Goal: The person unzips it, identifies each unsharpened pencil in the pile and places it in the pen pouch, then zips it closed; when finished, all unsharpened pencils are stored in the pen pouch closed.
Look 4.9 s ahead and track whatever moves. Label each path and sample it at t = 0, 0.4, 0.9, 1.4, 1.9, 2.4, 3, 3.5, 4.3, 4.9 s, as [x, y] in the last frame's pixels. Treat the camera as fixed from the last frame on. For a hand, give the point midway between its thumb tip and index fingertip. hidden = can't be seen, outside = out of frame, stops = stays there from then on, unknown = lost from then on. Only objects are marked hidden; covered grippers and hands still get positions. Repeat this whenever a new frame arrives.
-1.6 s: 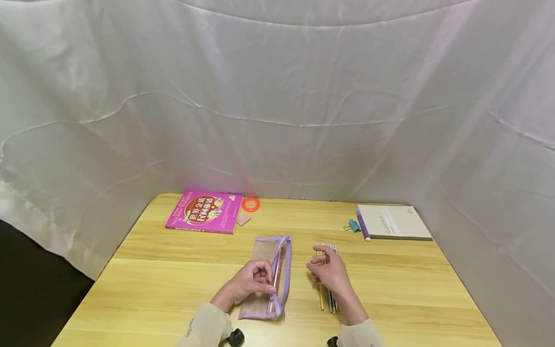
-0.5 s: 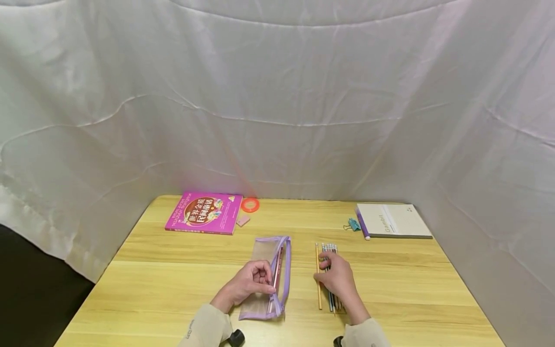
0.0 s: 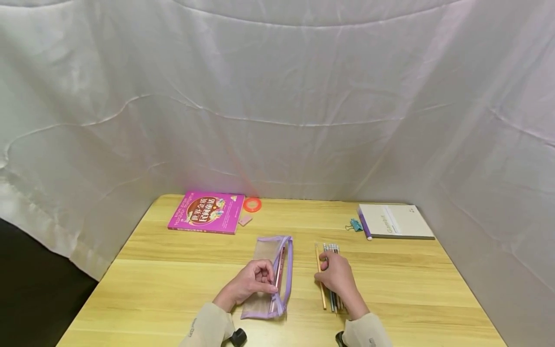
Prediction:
yellow unsharpened pencil: [320, 277] [318, 272] [305, 262] [294, 263] [289, 268] [284, 270] [283, 271] stops
right hand: [321, 267] [319, 263] [308, 255] [298, 256] [290, 267] [285, 271] [284, 270] [283, 269] [283, 267] [303, 262]

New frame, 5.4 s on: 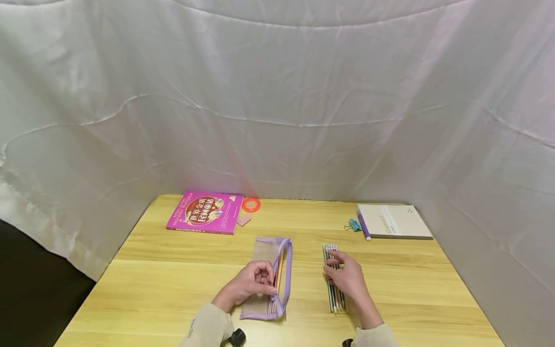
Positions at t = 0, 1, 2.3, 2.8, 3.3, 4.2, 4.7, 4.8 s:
teal unsharpened pencil: [328, 278] [317, 279] [292, 266] [284, 270] [283, 272] stops
right hand: [328, 260] [315, 270] [296, 257] [285, 266] [285, 267] [290, 264] stops

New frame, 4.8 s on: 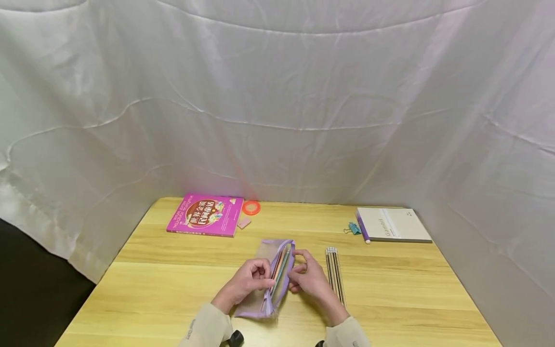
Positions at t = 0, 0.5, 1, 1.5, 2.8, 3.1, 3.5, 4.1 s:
clear mesh pen pouch with purple trim: [268, 279] [271, 279] [275, 278] [276, 271] [279, 269] stops
teal unsharpened pencil: [281, 276] hidden hidden hidden [272, 267] stops
left hand: [272, 281] [274, 289] [270, 313] [264, 303] [262, 287] stops
right hand: [291, 263] [289, 265] [290, 261] [294, 261] [282, 284] [274, 292] [274, 295] [277, 282]

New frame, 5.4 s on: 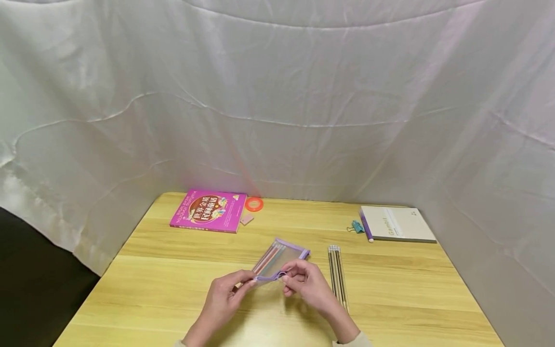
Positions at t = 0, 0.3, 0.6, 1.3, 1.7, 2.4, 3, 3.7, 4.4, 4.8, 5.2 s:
clear mesh pen pouch with purple trim: [280, 263] [281, 263] [265, 266] [265, 266] [262, 266] [260, 264] [257, 265] [256, 269] stops
teal unsharpened pencil: [272, 263] [275, 264] hidden hidden hidden hidden hidden [257, 263] stops
left hand: [258, 280] [255, 278] [225, 269] [225, 270] [223, 269] [218, 263] [219, 262] [219, 268] [219, 273] stops
right hand: [283, 276] [284, 274] [312, 258] [313, 258] [310, 264] [304, 271] [300, 275] [298, 283] [293, 285] stops

